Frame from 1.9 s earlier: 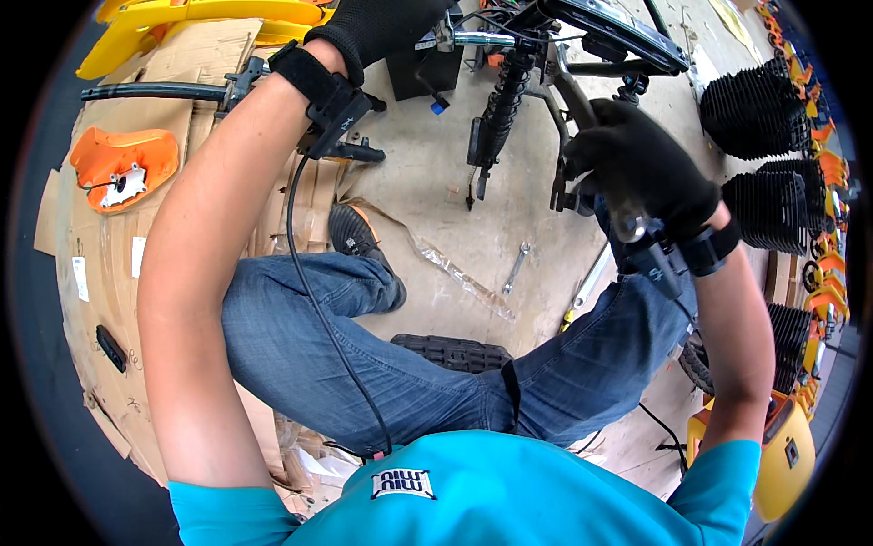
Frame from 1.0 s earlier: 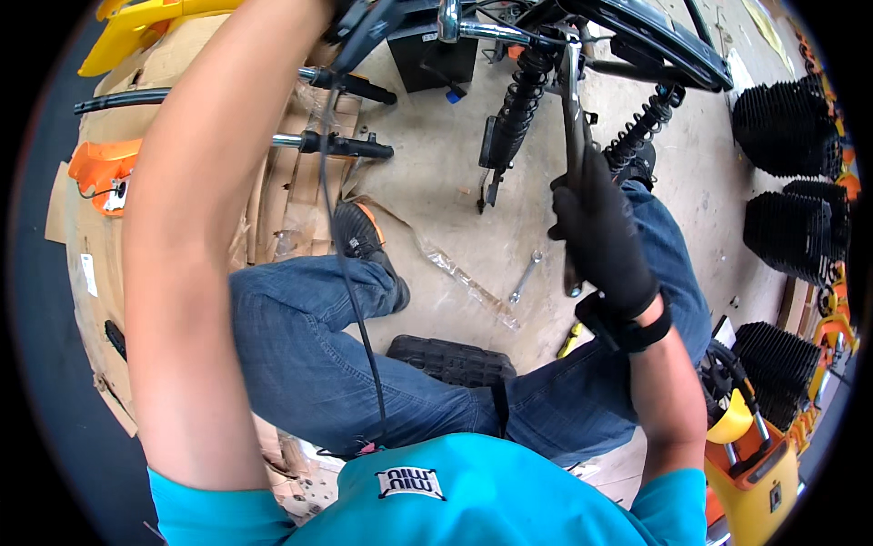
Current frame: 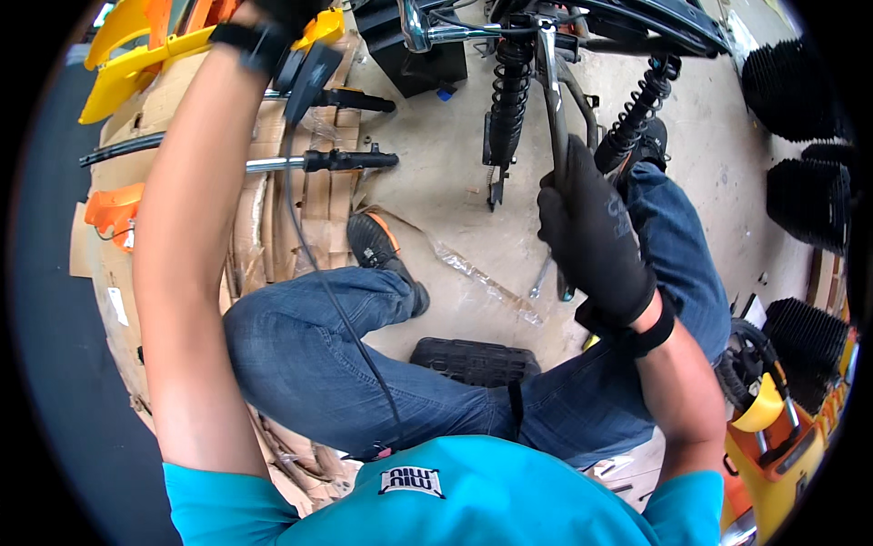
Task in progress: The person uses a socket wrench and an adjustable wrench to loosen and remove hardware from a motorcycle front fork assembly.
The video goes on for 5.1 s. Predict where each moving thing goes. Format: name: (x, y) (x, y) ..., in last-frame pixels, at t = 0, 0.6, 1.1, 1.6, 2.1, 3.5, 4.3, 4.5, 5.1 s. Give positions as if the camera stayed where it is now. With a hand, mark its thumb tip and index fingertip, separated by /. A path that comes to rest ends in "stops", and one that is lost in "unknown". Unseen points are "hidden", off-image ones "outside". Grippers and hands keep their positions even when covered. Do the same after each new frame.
red-handled ratchet socket wrench: (408, 11) outside outside outside (364, 13) (361, 41) outside outside outside
large steel adjustable wrench: (559, 150) (556, 148) (555, 146) stops
left hand: outside outside (402, 38)/(413, 17) (414, 45)/(422, 15) (427, 51)/(416, 13) (422, 54)/(416, 20) (417, 47)/(409, 12) (422, 43)/(407, 11) (422, 46)/(433, 27)

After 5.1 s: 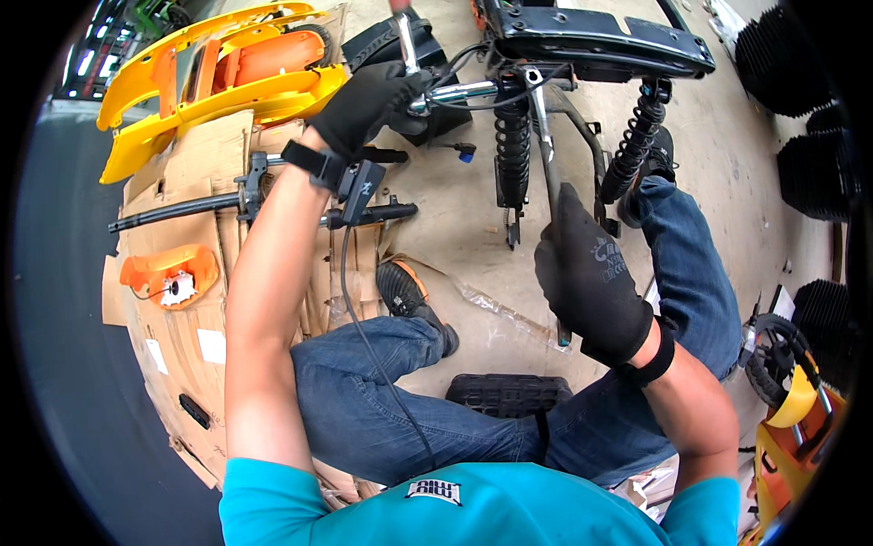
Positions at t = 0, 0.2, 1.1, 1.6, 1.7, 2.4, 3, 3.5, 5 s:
left hand: (425, 105)/(433, 83) (432, 101)/(431, 88) (417, 76)/(432, 81) (418, 80)/(435, 86) (420, 80)/(436, 83) (421, 85)/(423, 87) (425, 100)/(414, 63) (437, 104)/(416, 67) (419, 87)/(421, 62)
right hand: (548, 246)/(564, 193) (553, 246)/(566, 192) (554, 243)/(567, 185) (554, 242)/(565, 187) (554, 242)/(565, 185) (557, 236)/(559, 195) (561, 242)/(563, 187) (563, 248)/(562, 187) (564, 228)/(566, 187)

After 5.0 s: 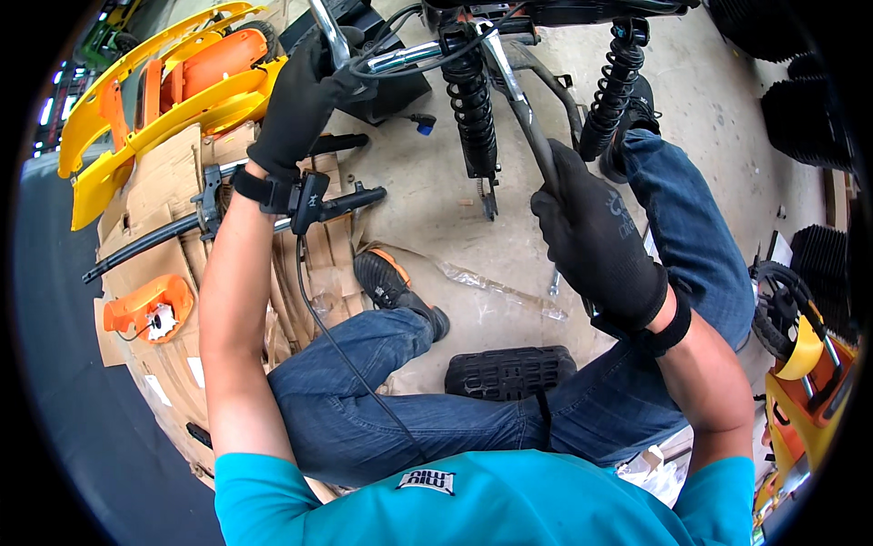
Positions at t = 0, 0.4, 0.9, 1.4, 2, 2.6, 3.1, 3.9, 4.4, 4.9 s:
red-handled ratchet socket wrench: (323, 16) (331, 23) (318, 19) (301, 16) (331, 14) (334, 14) (321, 12) (330, 11) (344, 16) (284, 36)
left hand: (356, 65)/(357, 38) (359, 74)/(365, 44) (360, 68)/(354, 36) (362, 74)/(344, 34) (365, 80)/(372, 54) (356, 64)/(377, 49) (365, 67)/(355, 36) (365, 53)/(352, 33) (370, 85)/(373, 44) (294, 77)/(319, 65)

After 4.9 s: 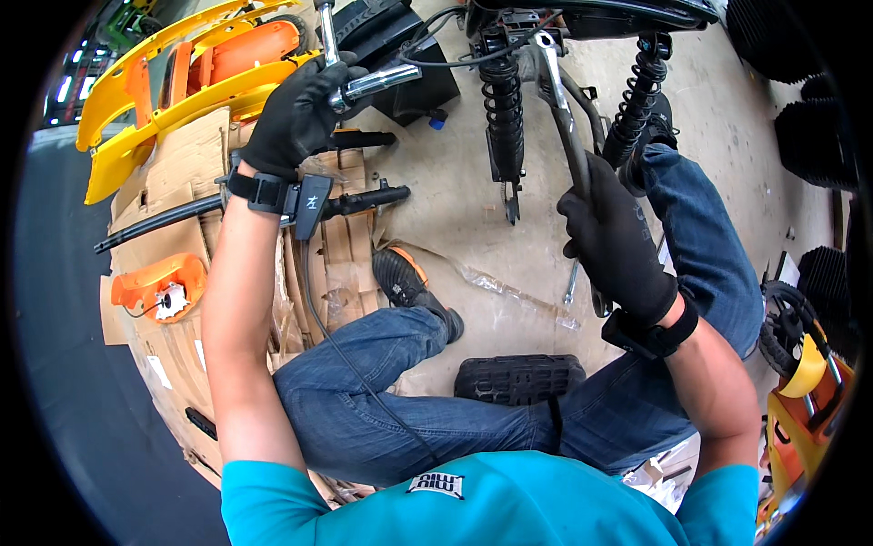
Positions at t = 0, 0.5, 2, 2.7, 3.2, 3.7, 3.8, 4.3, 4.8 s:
red-handled ratchet socket wrench: (327, 27) (351, 41) (266, 200) (311, 194) (318, 204) (373, 159) (406, 151) (416, 211) (387, 217)
large steel adjustable wrench: (577, 164) (574, 180) (559, 277) (559, 249) (558, 246) stops
left hand: (336, 67)/(359, 59) (341, 79)/(373, 73) (325, 238)/(336, 209) (342, 224)/(356, 199) (351, 242)/(355, 199) (399, 200)/(400, 193) (422, 194)/(421, 187) (449, 216)/(459, 208) (448, 215)/(445, 197)
right hand: (567, 202)/(572, 171) (563, 219)/(562, 205) (550, 287)/(554, 287) (551, 261)/(555, 262) (549, 257)/(554, 258) (546, 251)/(551, 251) stops

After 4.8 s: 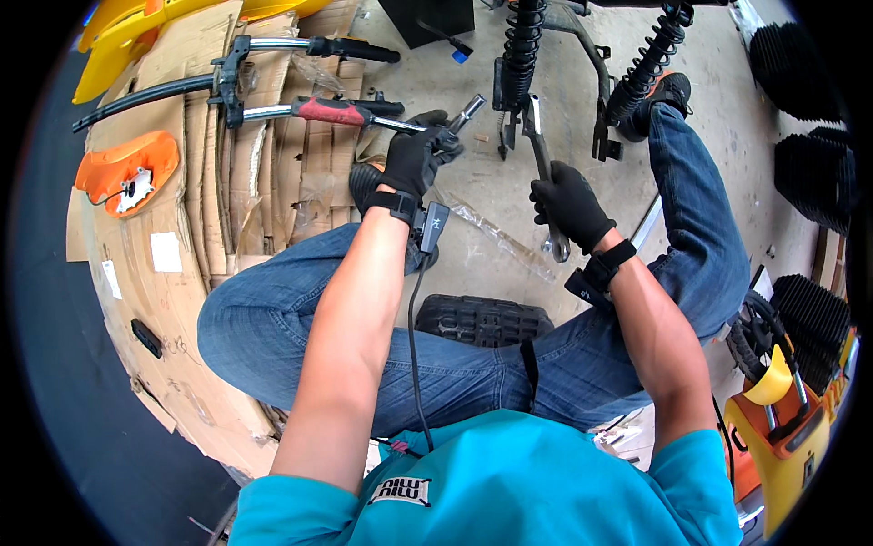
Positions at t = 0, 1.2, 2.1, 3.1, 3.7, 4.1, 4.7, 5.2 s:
red-handled ratchet socket wrench: (379, 121) (436, 125) (447, 70) (442, 72) (436, 67) (441, 67) (445, 94) (449, 75)
left hand: (443, 130)/(443, 114) (460, 105)/(464, 92) (465, 93)/(459, 90) (461, 94)/(458, 86) (462, 77)/(462, 74) (453, 40)/(448, 22) (437, 116)/(451, 86) (445, 72)/(446, 46)

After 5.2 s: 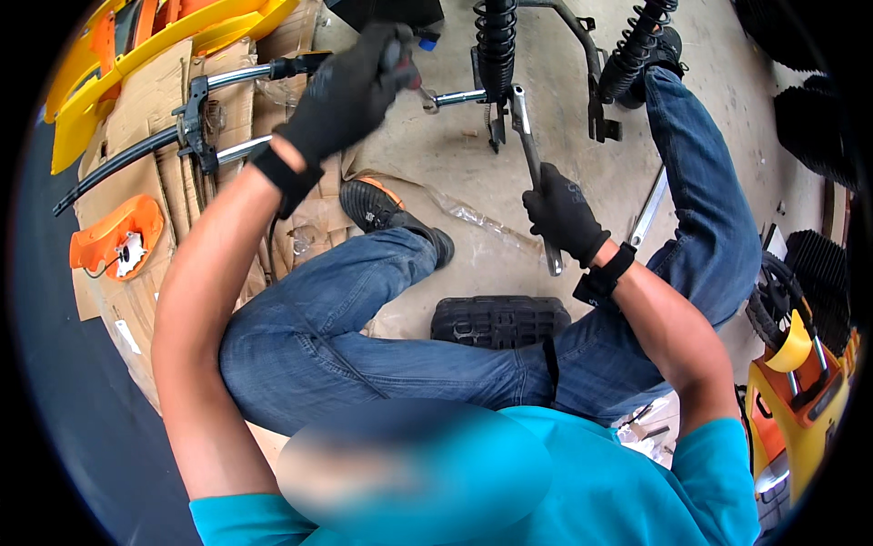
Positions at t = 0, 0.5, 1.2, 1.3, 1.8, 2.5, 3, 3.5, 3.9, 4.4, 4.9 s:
red-handled ratchet socket wrench: (416, 82) (416, 57) (428, 69) (426, 51) (425, 78) (426, 65) (431, 98) (439, 143) (424, 58) (428, 96) (437, 97)
left hand: (410, 80)/(407, 50) (413, 17)/(406, 9) (434, 36)/(432, 17) outside/(431, 0) (415, 74)/(417, 45) (435, 13)/(430, 9) (429, 122)/(433, 93) (449, 200)/(463, 182) outside (423, 127)/(437, 93) (447, 88)/(451, 66)

